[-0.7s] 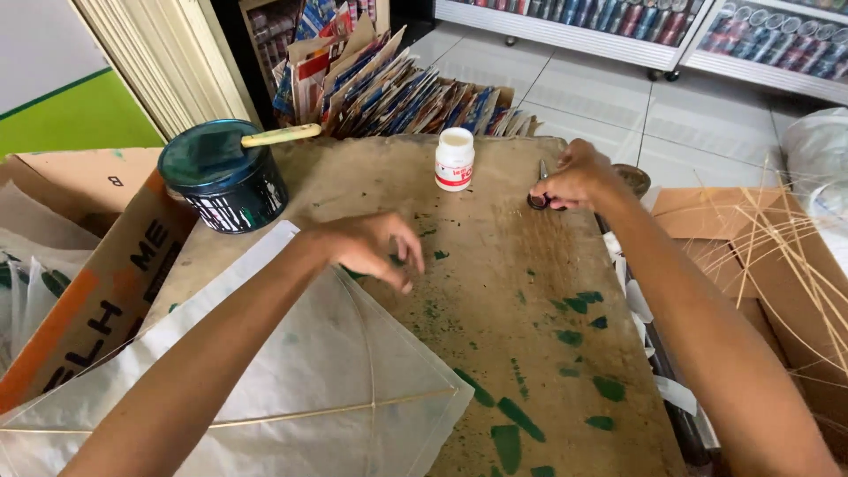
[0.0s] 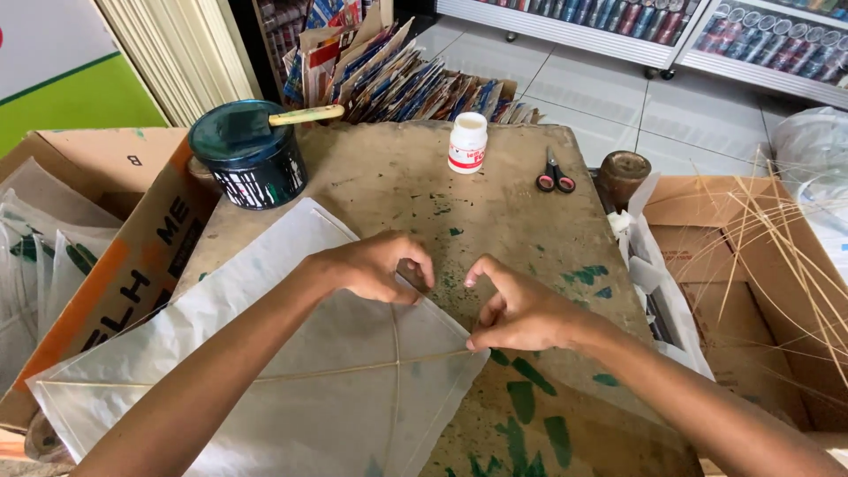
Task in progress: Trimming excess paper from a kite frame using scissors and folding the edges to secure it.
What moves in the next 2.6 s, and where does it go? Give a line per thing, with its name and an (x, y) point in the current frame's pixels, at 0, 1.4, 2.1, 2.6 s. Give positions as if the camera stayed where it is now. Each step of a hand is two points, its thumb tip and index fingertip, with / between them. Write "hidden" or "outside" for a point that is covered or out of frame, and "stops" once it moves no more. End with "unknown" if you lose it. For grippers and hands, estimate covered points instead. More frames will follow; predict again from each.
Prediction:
white paper kite with bamboo frame: (285, 364) (418, 299) stops
left hand: (419, 303)/(430, 292) (472, 236)/(479, 240) (480, 173)/(446, 136) (482, 161)/(461, 127)
right hand: (470, 351)/(467, 292) (504, 185)/(522, 157) (503, 162)/(513, 123) (494, 159)/(509, 123)

